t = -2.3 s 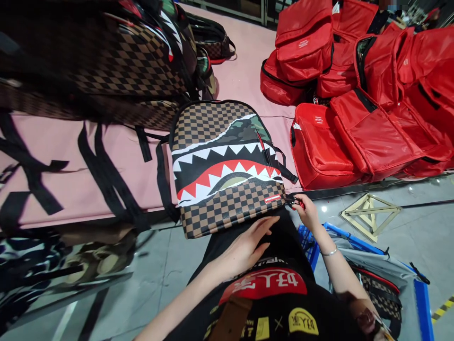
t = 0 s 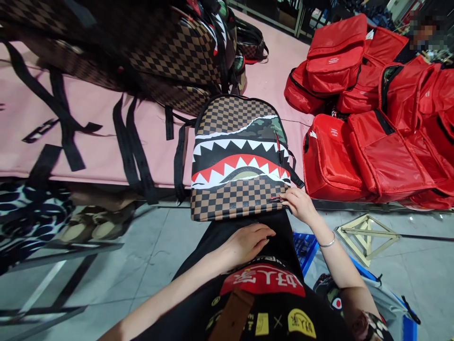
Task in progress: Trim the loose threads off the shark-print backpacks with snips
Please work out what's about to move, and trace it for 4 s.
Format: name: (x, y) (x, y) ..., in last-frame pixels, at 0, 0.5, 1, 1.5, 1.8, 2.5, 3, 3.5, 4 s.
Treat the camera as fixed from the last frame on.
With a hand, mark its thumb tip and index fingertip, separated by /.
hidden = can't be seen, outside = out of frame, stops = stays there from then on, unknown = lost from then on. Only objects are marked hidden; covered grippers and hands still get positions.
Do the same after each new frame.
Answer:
checkered shark-print backpack: (240, 161) (240, 161) (240, 161) (240, 161) (240, 161) (240, 161) (236, 166) (235, 187) (241, 180)
black snips with red ribbon: (279, 199) (299, 200) (299, 195) (299, 195) (296, 193) (283, 199) (298, 195) (293, 174) (283, 147)
left hand: (265, 239)/(274, 235) (264, 239)/(274, 235) (262, 239)/(273, 235) (263, 241)/(272, 236) (261, 240)/(272, 237) (258, 237)/(270, 234) (216, 211)/(236, 192) (221, 197)/(227, 198) (270, 139)/(270, 141)
right hand: (283, 202)/(280, 196) (298, 203)/(299, 199) (297, 197)/(298, 196) (297, 197)/(299, 196) (290, 197)/(292, 195) (282, 199)/(284, 197) (298, 199)/(298, 195) (294, 173)/(294, 171) (284, 150)/(284, 148)

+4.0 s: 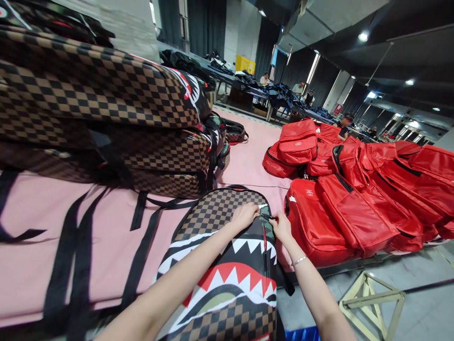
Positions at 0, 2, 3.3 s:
checkered shark-print backpack: (223, 265) (240, 260) (254, 262)
black snips with red ribbon: (270, 218) (229, 324) (247, 243)
left hand: (258, 213)/(258, 214) (171, 327)/(183, 324) (227, 246)/(227, 248)
right hand: (271, 220)/(272, 219) (239, 318)/(213, 306) (247, 246)/(247, 239)

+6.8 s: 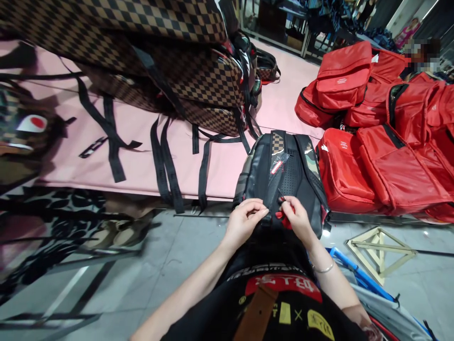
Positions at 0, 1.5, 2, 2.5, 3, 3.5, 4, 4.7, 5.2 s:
black snips with red ribbon: (283, 202) (282, 214) (287, 196) (279, 196) (289, 213) (287, 215) (287, 214) (335, 215) (312, 225)
left hand: (266, 210)/(266, 212) (266, 212)/(267, 215) (255, 204)/(257, 219) (269, 221)/(263, 210) (265, 217)/(268, 209) (267, 218)/(270, 210) (270, 218)/(273, 211) (248, 213)/(246, 215) (295, 218)/(293, 208)
right hand: (284, 204)/(282, 202) (279, 216)/(283, 216) (281, 202)/(277, 206) (264, 200)/(276, 205) (288, 216)/(287, 209) (286, 215)/(284, 214) (284, 214)/(282, 215) (332, 213)/(332, 216) (301, 223)/(302, 223)

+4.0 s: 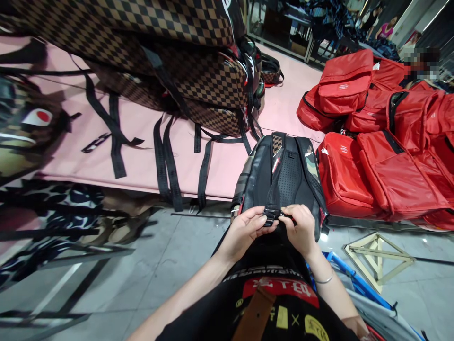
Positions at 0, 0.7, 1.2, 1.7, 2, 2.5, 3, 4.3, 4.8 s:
black snips with red ribbon: (285, 215) (333, 218) (310, 227) (300, 217) (299, 219) (297, 217) (297, 216) (297, 224) (295, 224)
left hand: (268, 219)/(271, 211) (247, 213)/(245, 215) (293, 220)/(291, 210) (280, 218)/(283, 210) (281, 220)/(283, 208) (285, 221)/(287, 211) (282, 217)/(286, 213) (275, 216)/(280, 213) (276, 218)/(281, 213)
right hand: (283, 215)/(281, 216) (331, 217)/(330, 219) (299, 225)/(300, 225) (302, 222)/(300, 217) (296, 222)/(295, 217) (294, 220)/(293, 216) (293, 216)/(293, 214) (295, 225)/(294, 217) (293, 223)/(290, 218)

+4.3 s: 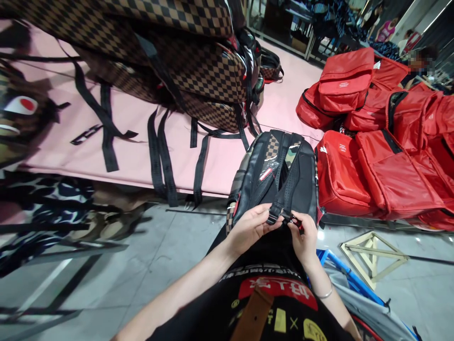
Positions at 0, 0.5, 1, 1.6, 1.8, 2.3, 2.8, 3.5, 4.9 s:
checkered shark-print backpack: (276, 184) (274, 186) (274, 185) (273, 186) (272, 187) (273, 193) (263, 196) (258, 202) (257, 200)
black snips with red ribbon: (294, 222) (292, 222) (288, 220) (286, 222) (295, 220) (304, 208) (291, 191) (286, 189) (278, 217)
left hand: (272, 213)/(277, 210) (273, 216)/(278, 210) (273, 216)/(277, 211) (275, 220)/(274, 211) (273, 218)/(272, 212) (266, 181)/(259, 170) (262, 191)/(265, 187) (254, 222)/(258, 210) (255, 228)/(258, 218)
right hand: (292, 223)/(291, 215) (290, 221)/(288, 215) (286, 219)/(284, 213) (286, 223)/(283, 217) (292, 220)/(290, 216) (305, 213)/(302, 207) (279, 194)/(281, 187) (276, 188)/(280, 187) (277, 224)/(279, 220)

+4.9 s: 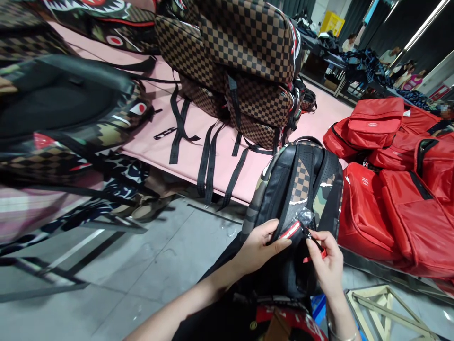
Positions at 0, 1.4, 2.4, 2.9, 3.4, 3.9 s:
black snips with red ribbon: (310, 236) (320, 213) (313, 203) (309, 207) stops
right hand: (309, 242)/(309, 239) (315, 222)/(311, 214) (311, 215)/(303, 211) (308, 219)/(302, 215) (312, 217)/(306, 210) (307, 222)/(303, 216)

